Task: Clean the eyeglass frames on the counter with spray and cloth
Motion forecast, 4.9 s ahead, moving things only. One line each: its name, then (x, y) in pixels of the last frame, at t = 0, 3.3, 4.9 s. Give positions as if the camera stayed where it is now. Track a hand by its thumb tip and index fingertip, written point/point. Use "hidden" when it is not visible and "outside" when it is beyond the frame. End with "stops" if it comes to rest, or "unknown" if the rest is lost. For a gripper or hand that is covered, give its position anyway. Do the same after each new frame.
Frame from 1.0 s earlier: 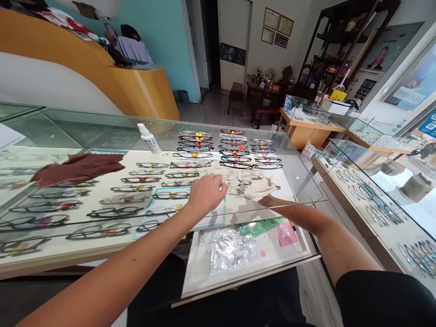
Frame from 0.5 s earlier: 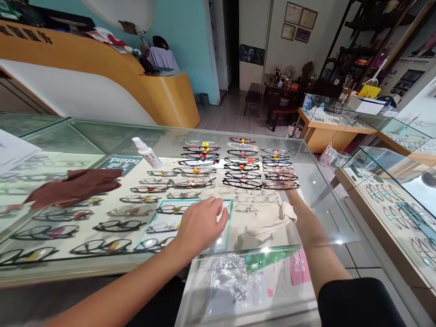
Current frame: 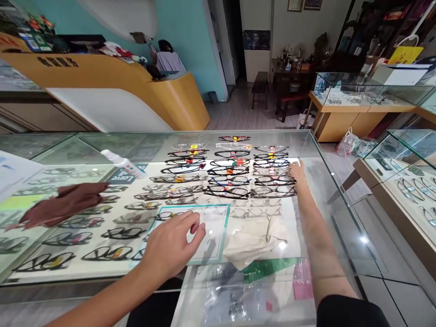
left hand: (200, 222)/(189, 236) (204, 220)/(192, 230) (211, 213)/(210, 221)

